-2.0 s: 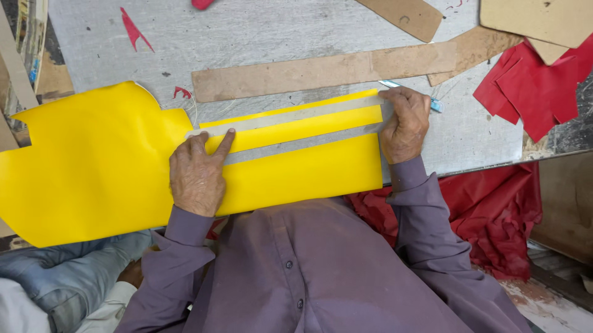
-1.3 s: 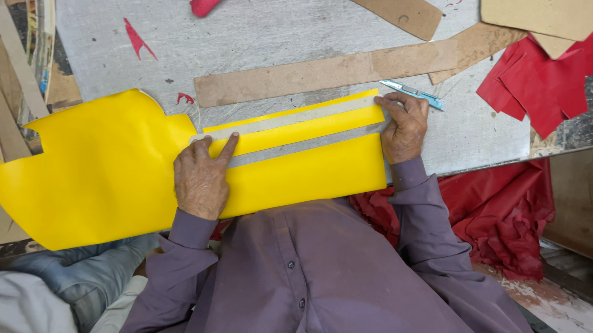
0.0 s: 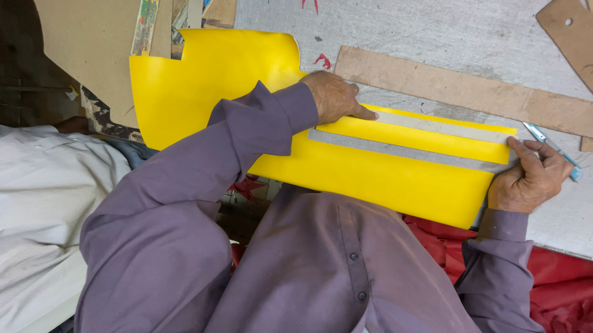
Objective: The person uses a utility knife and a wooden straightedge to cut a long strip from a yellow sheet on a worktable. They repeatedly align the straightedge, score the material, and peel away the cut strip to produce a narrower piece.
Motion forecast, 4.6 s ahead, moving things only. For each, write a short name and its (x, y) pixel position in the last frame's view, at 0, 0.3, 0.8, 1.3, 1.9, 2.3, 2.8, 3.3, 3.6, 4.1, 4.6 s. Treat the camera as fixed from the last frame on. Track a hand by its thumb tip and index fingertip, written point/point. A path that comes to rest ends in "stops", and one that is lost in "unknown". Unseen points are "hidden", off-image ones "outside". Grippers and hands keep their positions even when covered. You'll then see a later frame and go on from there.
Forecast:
small white chalk piece: hidden hidden hidden hidden (416, 126) (378, 124) (331, 121) (325, 115) (330, 115) (357, 120) (374, 132)
left hand: (343, 110)/(372, 119) (337, 102)/(379, 119) (338, 102)/(388, 120) (329, 106)/(391, 123) (331, 110)/(395, 123) (331, 109)/(398, 123) (326, 106)/(396, 125) (329, 104)/(395, 125) (329, 104)/(396, 125) (325, 110)/(397, 123) (325, 109)/(400, 123)
right hand: (512, 147)/(512, 132) (516, 151)/(513, 132) (534, 159)/(528, 137) (388, 135)/(384, 125) (417, 145)/(411, 130) (419, 144)/(415, 128) (338, 127)/(337, 116) (339, 128)/(328, 114) (340, 128)/(333, 117) (368, 132)/(358, 120) (377, 140)/(375, 124)

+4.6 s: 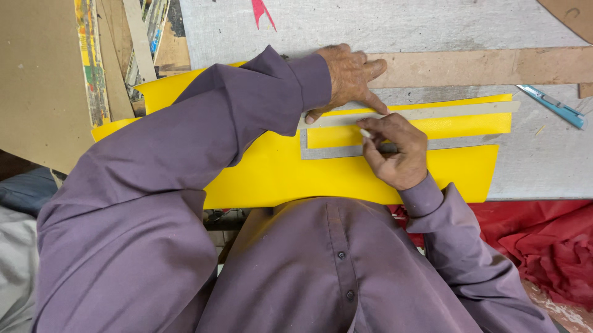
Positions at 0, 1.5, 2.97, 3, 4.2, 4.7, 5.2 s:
small white chalk piece: (365, 133) (362, 138) (323, 134) (321, 134) (352, 127) (368, 125) (355, 125)
right hand: (370, 140)/(364, 125) (376, 145)/(363, 133) (332, 140)/(323, 131) (330, 140)/(320, 131) (370, 141)/(355, 126) (380, 133)/(371, 126) (373, 135)/(361, 126)

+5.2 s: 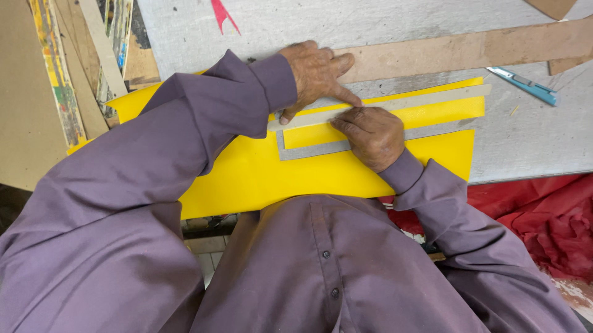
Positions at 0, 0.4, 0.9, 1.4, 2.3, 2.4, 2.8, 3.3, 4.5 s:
narrow grey cardboard strip: (380, 106) (378, 107) (375, 108) (373, 108) (372, 106) (380, 104) (379, 97) (378, 78) (372, 99)
small white chalk piece: (331, 120) (344, 118) (384, 109) (425, 102) hidden hidden hidden (487, 82) (487, 82)
left hand: (282, 120)/(362, 105) (280, 122)/(361, 106) (278, 121)/(358, 107) (276, 120)/(354, 108) (307, 101)/(340, 102) (285, 110)/(317, 86) (280, 132)/(289, 110) (270, 114)/(278, 92) (270, 118)/(267, 112)
right hand: (349, 129)/(336, 120) (363, 129)/(351, 118) (404, 119)/(393, 109) (447, 110)/(436, 102) (512, 91)/(507, 81) (490, 97)/(496, 79) (488, 79)/(486, 73) (493, 48)/(491, 46) (479, 79)/(481, 75)

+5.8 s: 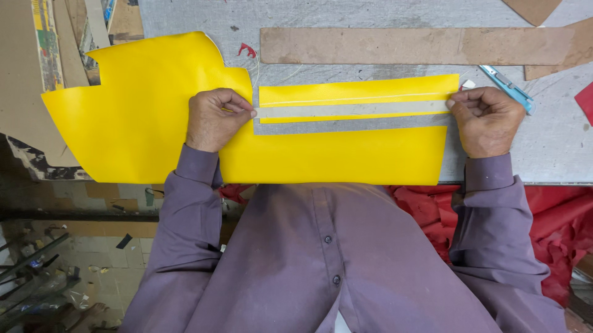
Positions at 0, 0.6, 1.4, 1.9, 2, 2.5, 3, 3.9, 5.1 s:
left hand: (253, 111)/(247, 109) (249, 114)/(242, 111) (259, 124)/(256, 112) (259, 123)/(256, 109) (257, 122)/(258, 110) stops
right hand: (453, 105)/(456, 101) (449, 102)/(464, 101) (456, 106)/(455, 104) (460, 108)/(457, 105) (460, 108)/(456, 102) (445, 113)/(446, 105) (445, 110)/(448, 104) (447, 106)/(470, 87) (454, 110)/(455, 97)

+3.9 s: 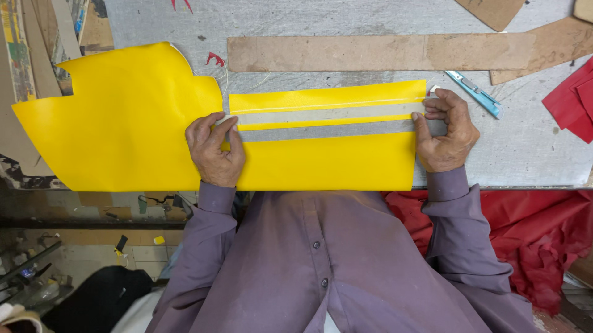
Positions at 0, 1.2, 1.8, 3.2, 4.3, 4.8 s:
left hand: (232, 130)/(234, 120) (232, 131)/(235, 121) (233, 130)/(235, 122) (278, 160)/(257, 124) (275, 155)/(258, 123) (273, 155)/(257, 124)
right hand: (419, 111)/(438, 92) (425, 115)/(425, 103) (421, 115)/(419, 109) (356, 131)/(354, 118) (362, 123)/(363, 117) (365, 123)/(366, 117)

